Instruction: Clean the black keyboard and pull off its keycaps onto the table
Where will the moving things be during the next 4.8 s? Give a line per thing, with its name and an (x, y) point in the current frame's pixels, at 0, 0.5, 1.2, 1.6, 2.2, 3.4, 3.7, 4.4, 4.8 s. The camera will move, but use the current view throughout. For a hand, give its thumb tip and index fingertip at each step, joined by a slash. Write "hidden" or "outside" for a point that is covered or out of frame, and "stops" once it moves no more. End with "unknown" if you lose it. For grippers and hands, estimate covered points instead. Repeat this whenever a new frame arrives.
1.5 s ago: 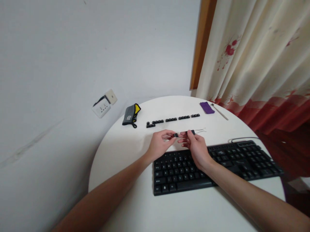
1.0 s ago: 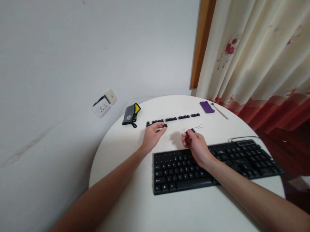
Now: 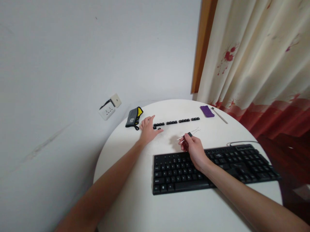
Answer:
wire keycap puller with black handle: (188, 135) (188, 135) (187, 135) (187, 136) (187, 136) (188, 135) (188, 135) (185, 136) (168, 125)
left hand: (162, 130)/(155, 116) (159, 131)/(152, 116) (159, 129)/(152, 116) (160, 128)/(152, 116) (160, 129)/(160, 127) (152, 130)/(149, 120) (149, 132)/(145, 123) stops
right hand: (184, 133)/(181, 141) (184, 133)/(181, 141) (183, 134)/(180, 141) (183, 134)/(180, 141) (183, 134)/(180, 141) (184, 134)/(180, 141) (183, 134)/(180, 142) (181, 135)/(178, 143) (166, 131)/(165, 132)

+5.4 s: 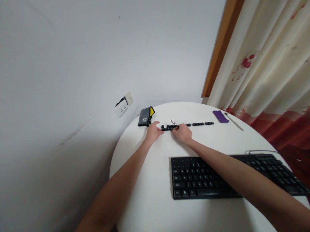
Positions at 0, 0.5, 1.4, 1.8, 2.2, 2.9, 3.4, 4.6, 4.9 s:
wire keycap puller with black handle: (176, 127) (176, 127) (175, 128) (174, 128) (175, 128) (188, 119) (199, 148) (207, 138) (208, 137)
black keycap: hidden hidden hidden hidden hidden hidden (194, 159) (194, 144) (196, 143)
left hand: (164, 132)/(160, 123) (164, 132)/(160, 123) (163, 132)/(160, 124) (162, 132)/(160, 123) (162, 132)/(160, 124) (159, 123)/(159, 121) (191, 163)/(190, 161) (195, 147)/(198, 142) (197, 147)/(201, 143)
right hand: (174, 131)/(176, 131) (174, 131)/(175, 131) (175, 132)/(174, 131) (174, 132)/(174, 131) (174, 132)/(173, 131) (186, 119)/(181, 125) (195, 150)/(193, 155) (202, 137)/(199, 143) (203, 136)/(200, 143)

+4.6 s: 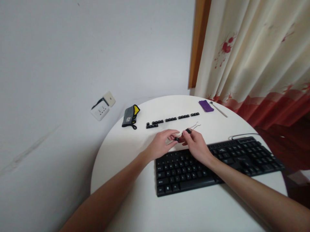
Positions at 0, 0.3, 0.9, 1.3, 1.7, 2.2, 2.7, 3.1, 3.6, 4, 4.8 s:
wire keycap puller with black handle: (188, 131) (189, 130) (192, 130) (188, 132) (186, 137) (180, 128) (166, 124) (165, 122) stops
black keycap: (176, 139) (178, 138) (178, 139) (176, 136) (175, 138) (172, 132) (162, 127) (161, 126) stops
left hand: (177, 142)/(180, 136) (178, 142)/(183, 137) (179, 142)/(181, 139) (178, 140)/(176, 136) (178, 143)/(175, 138) (138, 118)/(144, 121) stops
right hand: (183, 131)/(181, 137) (184, 130)/(183, 137) (186, 128)/(182, 133) (185, 134)/(182, 135) (177, 141)/(176, 140) (173, 134)/(174, 132) (164, 130)/(164, 127) (163, 128)/(164, 127) stops

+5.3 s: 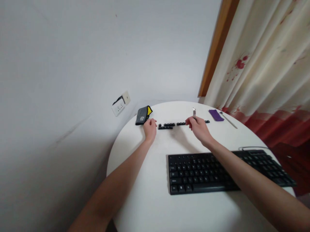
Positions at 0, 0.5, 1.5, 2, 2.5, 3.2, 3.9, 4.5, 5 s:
wire keycap puller with black handle: (195, 117) (202, 138) (195, 144) (201, 136) (203, 136) (202, 139) (197, 131) (183, 128) (179, 125)
black keycap: hidden hidden (194, 159) (193, 145) (194, 146) (192, 139) (188, 132) (178, 131) (176, 128)
left hand: (153, 119)/(157, 123) (155, 119)/(159, 122) (194, 164)/(193, 159) (194, 148)/(194, 146) (192, 148)/(196, 146) (194, 142)/(191, 139) (156, 117)/(163, 121) (150, 117)/(158, 122) (152, 117)/(159, 122)
right hand: (190, 118)/(185, 122) (198, 139)/(196, 140) (191, 145)/(193, 154) (197, 135)/(196, 142) (198, 135)/(196, 143) (195, 142)/(192, 140) (190, 134)/(189, 133) (179, 133)/(180, 132) (178, 130)/(178, 130)

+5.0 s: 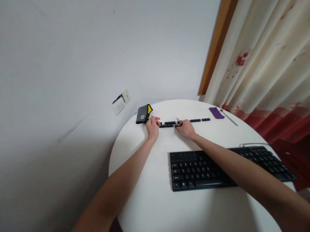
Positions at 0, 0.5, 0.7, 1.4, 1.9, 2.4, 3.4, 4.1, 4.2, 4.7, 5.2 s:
wire keycap puller with black handle: (180, 123) (179, 123) (179, 123) (179, 123) (194, 119) (205, 138) (204, 147) (212, 135) (211, 135) (210, 136) (207, 138)
black keycap: hidden hidden hidden hidden hidden hidden (201, 157) (200, 140) (198, 141) (196, 139) (195, 136)
left hand: (152, 115)/(160, 120) (153, 115)/(160, 120) (153, 115)/(160, 120) (153, 115)/(160, 120) (158, 116)/(164, 121) (196, 147)/(193, 153) (193, 150)/(188, 156) (198, 146)/(196, 139) (197, 145)/(196, 140) (196, 142)/(195, 140) (195, 139)/(194, 136)
right hand: (179, 128)/(179, 128) (177, 128)/(178, 127) (177, 128)/(177, 127) (177, 128)/(177, 128) (190, 120)/(186, 125) (201, 139)/(200, 144) (201, 151)/(205, 156) (205, 135)/(205, 139) (204, 135)/(203, 140) (201, 133)/(197, 138) (203, 136)/(196, 135)

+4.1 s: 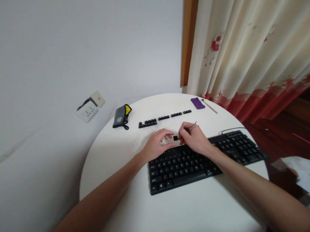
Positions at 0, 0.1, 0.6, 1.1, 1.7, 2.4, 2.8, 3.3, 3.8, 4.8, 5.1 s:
wire keycap puller with black handle: (186, 130) (186, 131) (185, 132) (182, 134) (182, 135) (170, 126) (166, 121) (163, 119) (162, 120) (182, 119) (185, 134)
black keycap: (175, 138) (174, 139) (172, 137) (170, 135) (170, 135) (164, 129) (161, 125) (159, 123) stops
left hand: (175, 144)/(173, 137) (174, 143)/(173, 137) (173, 140)/(172, 138) (170, 138)/(169, 134) (169, 137)/(169, 134) (133, 118)/(140, 123) (132, 118)/(140, 123) (133, 118)/(140, 123) (135, 118)/(142, 124) (155, 126)/(157, 135) (171, 148)/(173, 151)
right hand: (180, 131)/(180, 136) (179, 132)/(179, 137) (176, 131)/(173, 136) (178, 133)/(172, 133) (172, 138)/(171, 136) (167, 131)/(167, 129) (163, 127)/(164, 124) (161, 125)/(162, 124) (160, 125)/(162, 124) (182, 108)/(176, 119) (181, 127)/(180, 133)

